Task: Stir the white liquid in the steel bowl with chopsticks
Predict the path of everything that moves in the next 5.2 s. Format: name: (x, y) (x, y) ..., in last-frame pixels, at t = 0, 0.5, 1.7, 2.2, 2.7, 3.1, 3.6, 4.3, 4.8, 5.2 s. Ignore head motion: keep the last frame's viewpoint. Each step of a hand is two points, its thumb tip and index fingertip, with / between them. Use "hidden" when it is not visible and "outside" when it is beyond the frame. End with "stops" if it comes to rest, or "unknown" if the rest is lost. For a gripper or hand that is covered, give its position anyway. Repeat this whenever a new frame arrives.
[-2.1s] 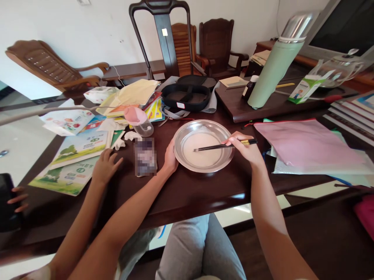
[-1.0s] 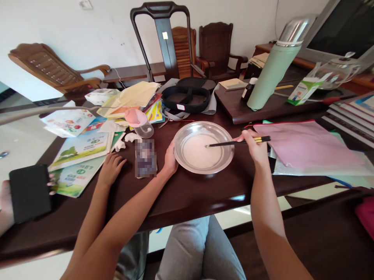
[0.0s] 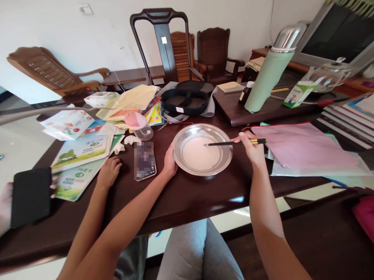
black chopsticks with gold bands: (234, 143) (233, 143) (230, 150) (226, 151) (225, 150) (232, 150) (228, 151) (233, 145) (236, 146) (234, 144)
right hand: (239, 132)/(235, 143) (237, 133)/(233, 144) (232, 139)/(231, 150) (229, 141)/(228, 150) (229, 141)/(227, 150) (235, 137)/(233, 150) (231, 140)/(230, 151) (237, 134)/(233, 145) (241, 133)/(236, 146) (238, 134)/(233, 144)

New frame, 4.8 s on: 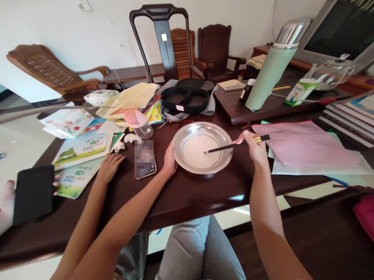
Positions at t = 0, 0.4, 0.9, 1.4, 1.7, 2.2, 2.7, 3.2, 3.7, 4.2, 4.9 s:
black chopsticks with gold bands: (236, 145) (234, 143) (236, 143) (236, 144) (223, 146) (223, 146) (224, 145) (227, 144) (228, 144) (230, 143) (227, 149)
right hand: (242, 131)/(236, 145) (238, 132)/(233, 143) (241, 130)/(236, 143) (240, 130)/(236, 144) (226, 139)/(224, 147) (226, 140)/(223, 147) (228, 138)/(225, 146) (231, 135)/(227, 144) (232, 135)/(228, 144) (234, 134)/(230, 144) (229, 138)/(228, 149)

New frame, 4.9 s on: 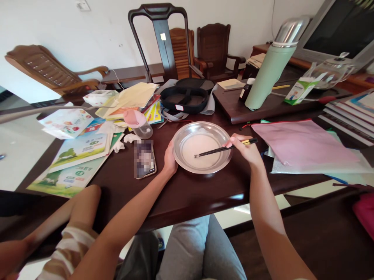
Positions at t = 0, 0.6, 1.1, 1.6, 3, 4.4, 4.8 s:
black chopsticks with gold bands: (226, 149) (224, 144) (229, 142) (234, 142) (235, 146) (234, 147) (237, 146)
right hand: (229, 138)/(227, 148) (228, 137)/(226, 145) (232, 133)/(229, 143) (237, 131)/(233, 143) (239, 131)/(235, 144) (237, 133)/(233, 147) (240, 131)/(236, 146)

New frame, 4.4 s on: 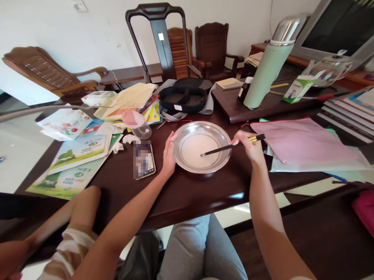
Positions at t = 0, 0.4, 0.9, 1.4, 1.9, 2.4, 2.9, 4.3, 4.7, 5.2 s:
black chopsticks with gold bands: (233, 146) (235, 145) (232, 147) (229, 149) (226, 148) (223, 148) (222, 146) (223, 143) (222, 145) (224, 143)
right hand: (235, 132)/(232, 146) (238, 131)/(234, 145) (235, 133)/(232, 147) (230, 137)/(229, 149) (228, 137)/(226, 148) (226, 138)/(224, 148) (225, 138)/(223, 146) (227, 136)/(223, 145) (225, 138)/(223, 146) (228, 136)/(225, 144)

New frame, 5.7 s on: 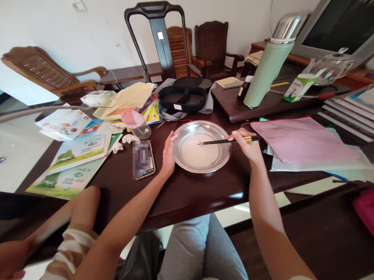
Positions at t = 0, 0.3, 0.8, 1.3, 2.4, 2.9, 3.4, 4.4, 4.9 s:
black chopsticks with gold bands: (229, 141) (223, 146) (221, 146) (222, 144) (235, 143) (234, 145) (229, 147) (222, 145) (223, 144)
right hand: (232, 132)/(229, 142) (226, 137)/(223, 147) (225, 138)/(222, 146) (226, 136)/(223, 145) (238, 130)/(234, 143) (237, 131)/(234, 145) (232, 134)/(230, 147) (226, 137)/(224, 146) (226, 137)/(223, 145)

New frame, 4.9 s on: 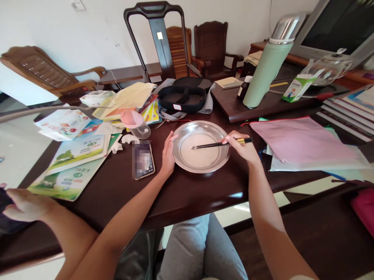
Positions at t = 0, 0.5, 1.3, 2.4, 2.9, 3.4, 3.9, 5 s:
black chopsticks with gold bands: (222, 144) (224, 142) (221, 145) (234, 141) (236, 142) (235, 144) (232, 146) (221, 145)
right hand: (225, 137)/(223, 145) (227, 135)/(224, 143) (224, 138)/(222, 146) (238, 129)/(234, 142) (240, 129)/(235, 143) (239, 130)/(235, 144) (235, 132)/(232, 146) (224, 138)/(222, 146)

